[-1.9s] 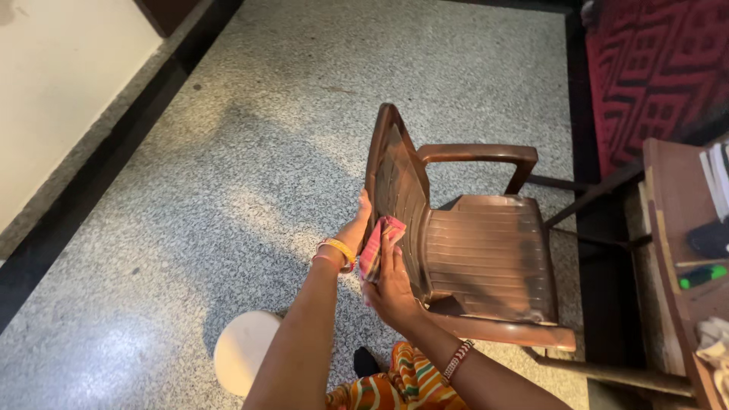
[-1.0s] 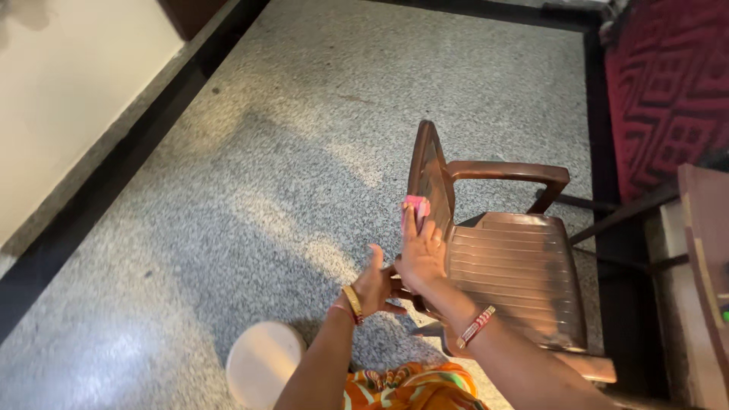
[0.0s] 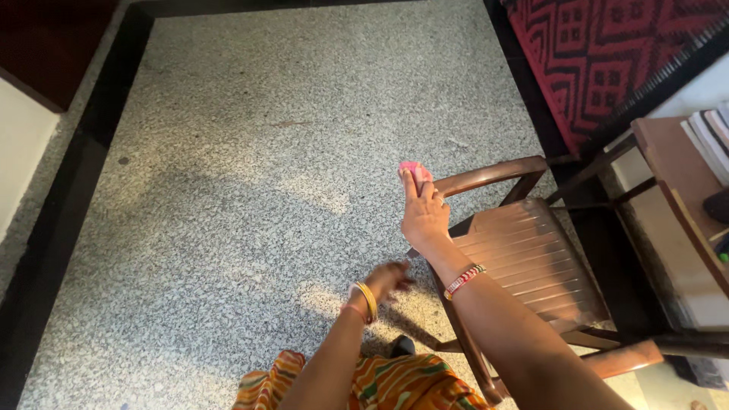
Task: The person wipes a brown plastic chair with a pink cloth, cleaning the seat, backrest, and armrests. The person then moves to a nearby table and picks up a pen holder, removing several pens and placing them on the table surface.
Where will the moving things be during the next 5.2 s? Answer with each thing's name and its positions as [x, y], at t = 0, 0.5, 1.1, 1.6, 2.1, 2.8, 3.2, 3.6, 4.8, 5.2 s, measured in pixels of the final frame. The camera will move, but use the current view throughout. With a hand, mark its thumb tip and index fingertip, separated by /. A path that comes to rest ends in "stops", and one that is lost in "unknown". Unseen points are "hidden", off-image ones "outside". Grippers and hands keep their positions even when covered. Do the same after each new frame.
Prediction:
pink cloth: [415, 175] [393, 184] [410, 191] [401, 208] [403, 224] [420, 226] [418, 226] [414, 224] [430, 138] [426, 151]
left hand: [408, 259]/[412, 265] [409, 189]/[404, 162] [416, 182]/[419, 170] [417, 190]/[411, 191] [413, 215]/[413, 218] [432, 220]/[433, 223] [431, 219]/[431, 223] [431, 222]/[430, 226] [436, 160]/[443, 154] [424, 181]/[449, 172]
right hand: [410, 214]/[410, 169] [425, 171]/[412, 175] [434, 207]/[445, 210] [389, 200]/[407, 195] [394, 197]/[417, 191] [419, 196]/[446, 191] [416, 197]/[445, 194] [415, 192]/[440, 191] [433, 179]/[470, 157] [435, 243]/[485, 241]

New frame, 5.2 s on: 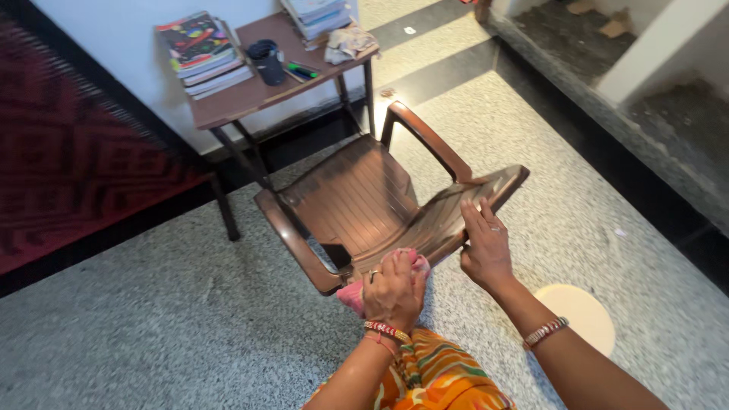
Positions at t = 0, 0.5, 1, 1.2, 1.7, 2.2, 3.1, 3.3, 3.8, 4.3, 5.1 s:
pink cloth: [382, 281] [417, 257] [436, 235] [438, 231] [456, 230] [481, 212] [523, 179] [509, 195] [479, 206] [457, 214] [463, 180]
left hand: [424, 273]/[405, 249] [468, 237]/[452, 212] [471, 217]/[456, 204] [470, 216]/[455, 201] [493, 210]/[478, 197] [522, 188]/[514, 176] [523, 162]/[513, 161] [511, 166]/[493, 175] [515, 153]/[485, 171] [496, 156]/[478, 177] [493, 155]/[483, 172]
right hand: [467, 246]/[464, 202] [466, 232]/[469, 189] [489, 193]/[478, 177] [489, 194]/[479, 180] [497, 191]/[473, 164] [511, 157]/[490, 160] [513, 171]/[494, 181] [496, 187]/[485, 189] [474, 191]/[466, 195] [447, 205]/[441, 207] [475, 191]/[447, 180]

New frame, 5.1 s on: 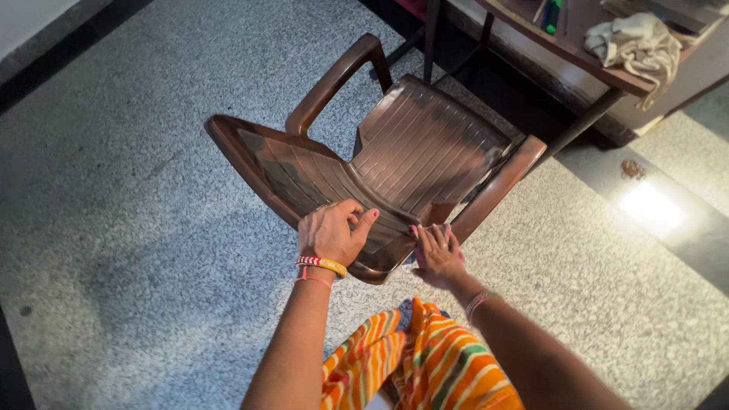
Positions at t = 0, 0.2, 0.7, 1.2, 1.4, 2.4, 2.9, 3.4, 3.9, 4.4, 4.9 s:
pink cloth: [428, 245] [433, 243] [441, 237] [457, 209] [476, 190] [460, 217] [446, 238] [417, 268] [357, 266] [276, 233] [241, 173]
left hand: [376, 213]/[359, 212] [376, 213]/[358, 214] [392, 233]/[368, 234] [386, 228]/[362, 239] [381, 228]/[362, 240] [386, 225]/[367, 238] [378, 232]/[370, 240] [375, 233]/[373, 225] [286, 226]/[317, 203] [231, 225]/[265, 205] [235, 196]/[258, 195]
right hand: [418, 263]/[420, 223] [415, 256]/[418, 223] [424, 259]/[424, 230] [455, 216]/[456, 204] [474, 191]/[473, 178] [454, 204]/[461, 192] [410, 224]/[412, 224] [406, 217]/[396, 221] [366, 219]/[352, 221] [303, 261]/[286, 219] [251, 200]/[252, 155]

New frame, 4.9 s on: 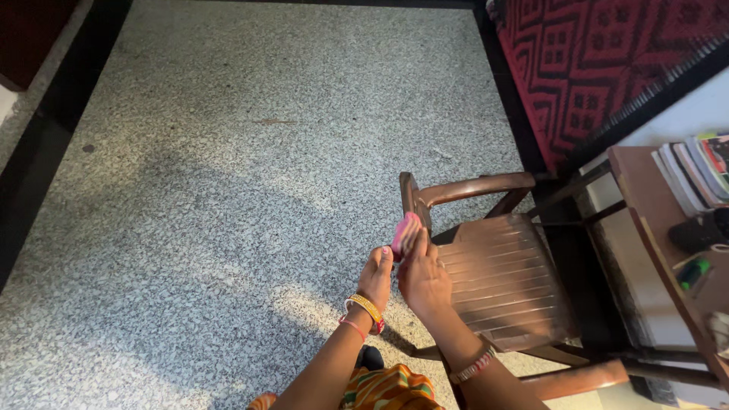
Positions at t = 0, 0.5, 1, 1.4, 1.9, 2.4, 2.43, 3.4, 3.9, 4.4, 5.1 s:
pink cloth: [407, 235] [384, 188] [365, 171] [382, 182] [399, 180] [410, 219] [410, 220] [428, 189] [456, 170] [492, 176] [522, 180]
left hand: [386, 248]/[393, 252] [373, 208]/[389, 210] [361, 183]/[385, 199] [376, 184]/[391, 207] [401, 184]/[399, 206] [414, 155]/[407, 178] [415, 153]/[408, 176] [428, 113]/[419, 131] [458, 115]/[447, 129] [474, 117]/[464, 123] [507, 124]/[496, 133]
right hand: [398, 262]/[427, 228] [378, 210]/[405, 185] [361, 174]/[390, 160] [371, 180]/[391, 184] [370, 200]/[389, 178] [394, 221]/[407, 221] [396, 222]/[408, 223] [410, 183]/[438, 195] [436, 166]/[469, 172] [474, 171]/[503, 177] [507, 176]/[534, 182]

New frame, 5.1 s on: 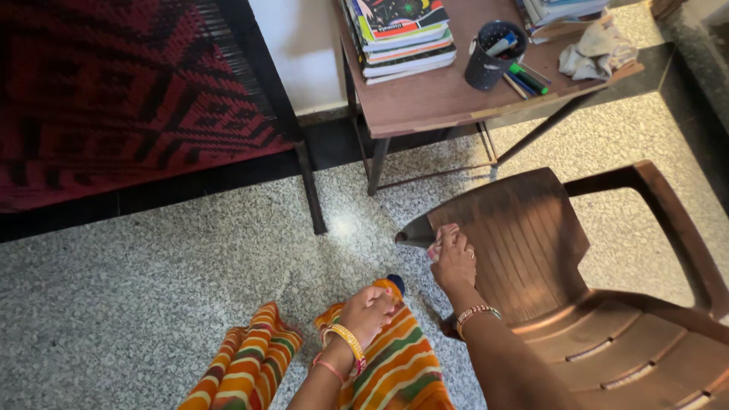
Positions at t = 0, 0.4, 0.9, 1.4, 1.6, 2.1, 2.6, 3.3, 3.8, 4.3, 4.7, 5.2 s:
pink cloth: [442, 243] [460, 247] [462, 227] [447, 230] [445, 232] [449, 216] [445, 219] [430, 210] [433, 204] [437, 196] [458, 187] [482, 174]
left hand: [389, 291]/[391, 299] [383, 232]/[385, 240] [384, 224]/[387, 231] [381, 230]/[384, 232] [390, 234]/[393, 237] [411, 223]/[413, 226] [412, 221]/[413, 225] [409, 221]/[410, 225] [413, 214]/[414, 218] [429, 205]/[429, 211] [436, 194]/[435, 199] [462, 190]/[452, 182]
right hand: [435, 263]/[445, 227] [434, 245]/[436, 235] [431, 229]/[434, 227] [425, 239]/[427, 234] [425, 238]/[429, 233] [431, 223]/[434, 220] [425, 225]/[427, 218] [431, 222]/[430, 212] [421, 217]/[426, 219] [433, 209]/[425, 208] [441, 211]/[435, 189] [460, 184]/[457, 171]

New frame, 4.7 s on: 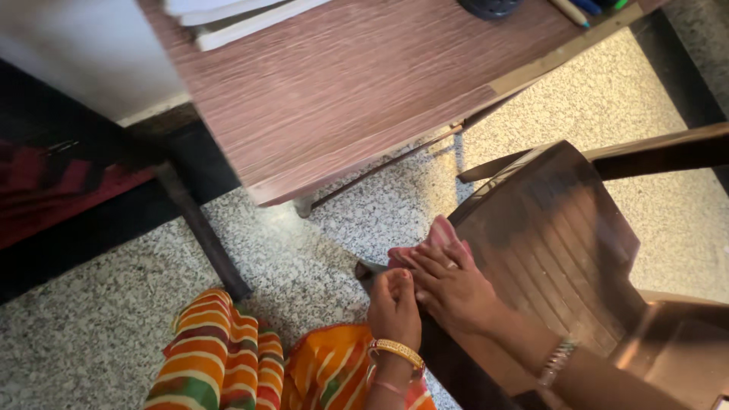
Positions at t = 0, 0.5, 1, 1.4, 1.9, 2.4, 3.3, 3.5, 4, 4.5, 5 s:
pink cloth: [439, 251] [475, 227] [520, 210] [543, 213] [546, 169] [502, 229] outside outside [521, 310] [524, 295] outside
left hand: [406, 273]/[404, 277] [448, 260]/[427, 244] [439, 264]/[410, 262] [430, 260]/[400, 250] [431, 265]/[399, 253] [429, 244]/[408, 233] [461, 276]/[431, 277] [453, 273]/[429, 279] [444, 279]/[422, 291] [442, 287]/[422, 286] [513, 308]/[511, 263]
right hand: [420, 298]/[402, 263] [443, 252]/[432, 229] [522, 192]/[517, 202] [545, 171]/[542, 183] [542, 173]/[543, 170] [466, 251]/[474, 222] outside outside [491, 329]/[526, 299] [505, 317]/[523, 288] outside

